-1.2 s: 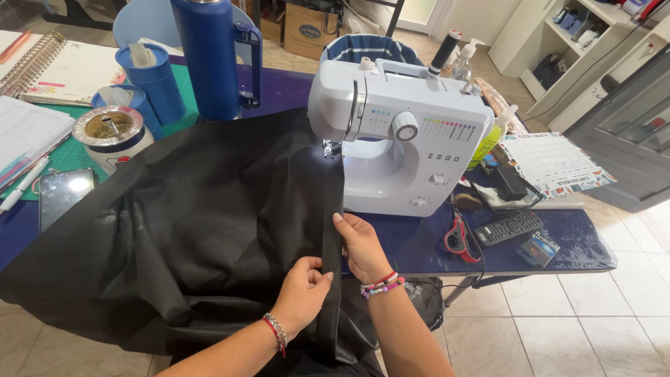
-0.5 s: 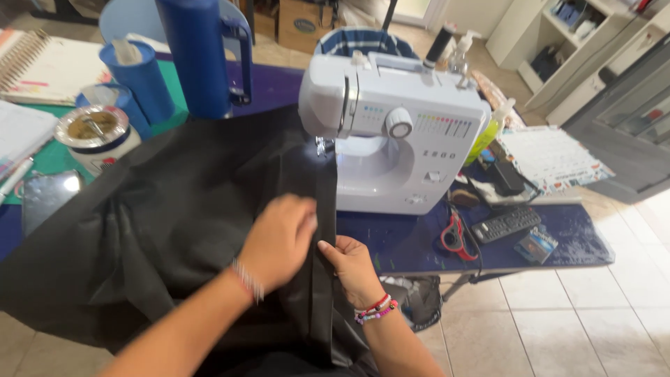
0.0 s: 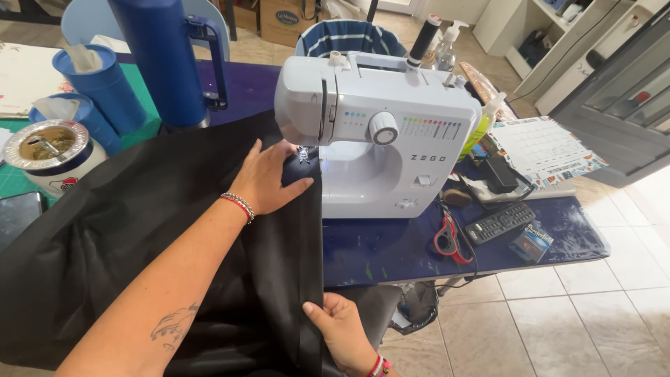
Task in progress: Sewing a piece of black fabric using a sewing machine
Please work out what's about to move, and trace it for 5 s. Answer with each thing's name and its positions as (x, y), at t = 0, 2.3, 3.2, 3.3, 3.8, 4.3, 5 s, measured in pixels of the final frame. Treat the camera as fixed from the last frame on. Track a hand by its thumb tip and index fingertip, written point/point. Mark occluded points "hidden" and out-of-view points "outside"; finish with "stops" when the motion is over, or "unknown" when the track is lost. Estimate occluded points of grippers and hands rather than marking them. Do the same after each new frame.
black fabric: (183, 246) (250, 238) (189, 253) (189, 255) (190, 253) (192, 252) (196, 247)
left hand: (310, 180)/(292, 155) (289, 156)/(291, 138) (293, 139)/(292, 140) (290, 138)/(290, 140) stops
right hand: (305, 305)/(302, 304) (274, 304)/(265, 305) (303, 313)/(295, 305) (306, 313)/(300, 305) (309, 314)/(301, 308) (310, 311)/(304, 312) (306, 302)/(300, 300)

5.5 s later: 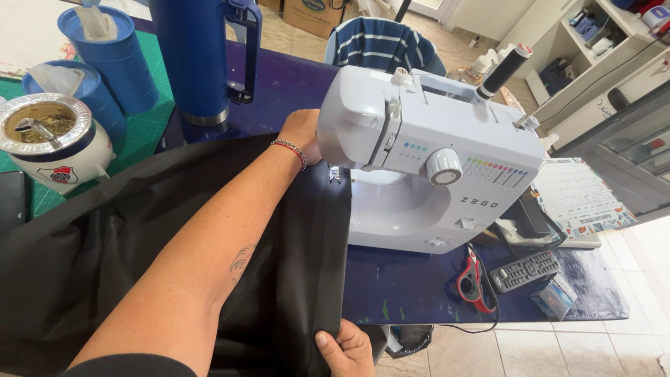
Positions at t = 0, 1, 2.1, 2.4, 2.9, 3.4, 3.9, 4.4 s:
black fabric: (204, 257) (216, 248) (248, 242) (254, 239) (257, 235) (259, 230) stops
left hand: (319, 140)/(318, 143) (332, 128)/(323, 132) (327, 121)/(321, 124) (326, 122)/(320, 126) (323, 123)/(317, 128) (317, 126)/(316, 130) (318, 118)/(313, 127) (322, 115)/(311, 119)
right hand: (317, 334)/(310, 329) (320, 324)/(315, 318) (317, 320)/(312, 312) (316, 318)/(314, 314) (318, 319)/(323, 319) (322, 311)/(330, 314) (322, 306)/(333, 307) (323, 298)/(338, 304)

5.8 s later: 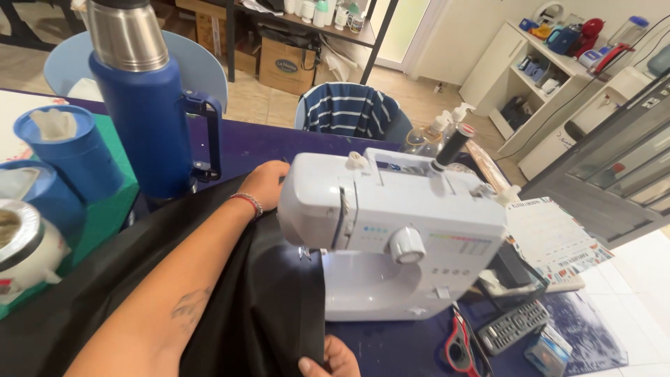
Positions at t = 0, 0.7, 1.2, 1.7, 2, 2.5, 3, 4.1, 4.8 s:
black fabric: (225, 293) outside outside (236, 338) (229, 349) outside outside (206, 348) (201, 352)
left hand: (287, 182)/(290, 188) (291, 353)/(293, 305) outside outside outside outside outside (300, 229)/(293, 227) (289, 225)/(285, 229)
right hand: (301, 361)/(311, 361) outside outside outside outside outside outside outside outside

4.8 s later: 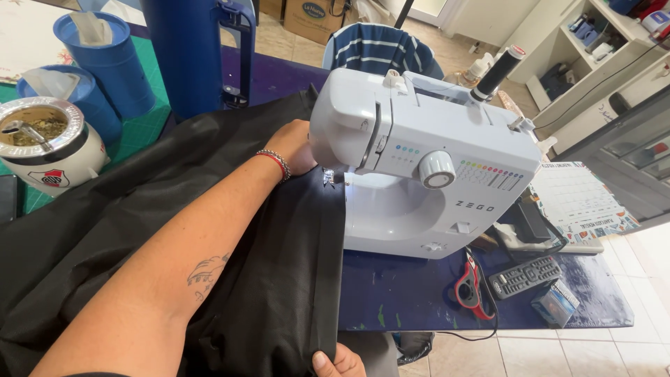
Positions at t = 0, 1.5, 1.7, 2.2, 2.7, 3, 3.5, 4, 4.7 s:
black fabric: (225, 257) (233, 256) (234, 256) (234, 257) (234, 258) (233, 254) (181, 226) (182, 217) (181, 219)
left hand: (312, 153)/(307, 156) (317, 149)/(312, 151) (318, 147)/(313, 149) (321, 144)/(317, 146) stops
right hand: (315, 354)/(309, 359) (309, 341)/(295, 340) (307, 339)/(295, 339) (307, 334)/(294, 330) (305, 333)/(294, 327) (305, 329)/(294, 327) (375, 211)/(377, 191) (359, 162)/(356, 156) (355, 172)/(347, 168)

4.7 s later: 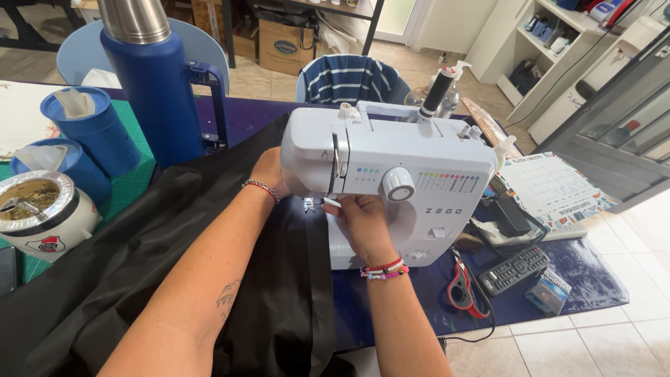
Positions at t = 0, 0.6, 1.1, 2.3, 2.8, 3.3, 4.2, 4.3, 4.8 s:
black fabric: (178, 262) (175, 266) (166, 266) (171, 264) (173, 263) (175, 260) (184, 246) stops
left hand: (304, 171)/(301, 173) (305, 168)/(302, 171) (305, 166)/(301, 170) (306, 159)/(303, 163) (307, 157)/(304, 161) (307, 153)/(304, 158) (308, 142)/(306, 148) stops
right hand: (337, 193)/(329, 191) (317, 308)/(316, 319) (314, 312)/(314, 319) (309, 312)/(312, 321) (310, 310)/(313, 319) (310, 311)/(313, 319) (313, 314)/(315, 320) stops

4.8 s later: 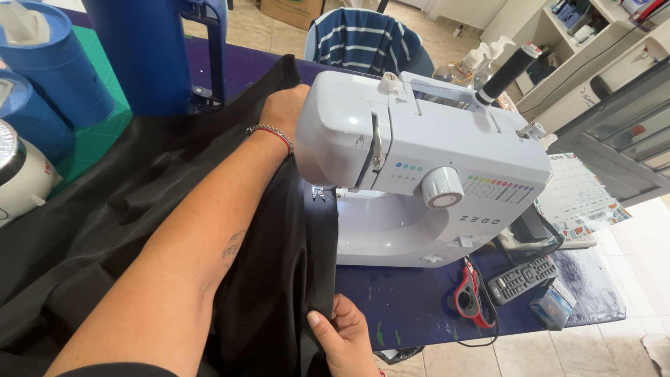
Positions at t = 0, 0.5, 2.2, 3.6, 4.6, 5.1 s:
black fabric: (167, 220) (204, 296) (148, 246) (168, 257) (157, 260) (152, 252)
left hand: (317, 109)/(312, 114) (284, 114)/(312, 118) (293, 216)/(279, 174) (326, 247)/(320, 209) (309, 237)/(312, 215) (296, 226)/(299, 213)
right hand: (311, 312)/(318, 321) (316, 316)/(318, 319) (325, 308)/(339, 283) (577, 150)/(556, 152) (525, 126)/(503, 152) (541, 134)/(505, 154)

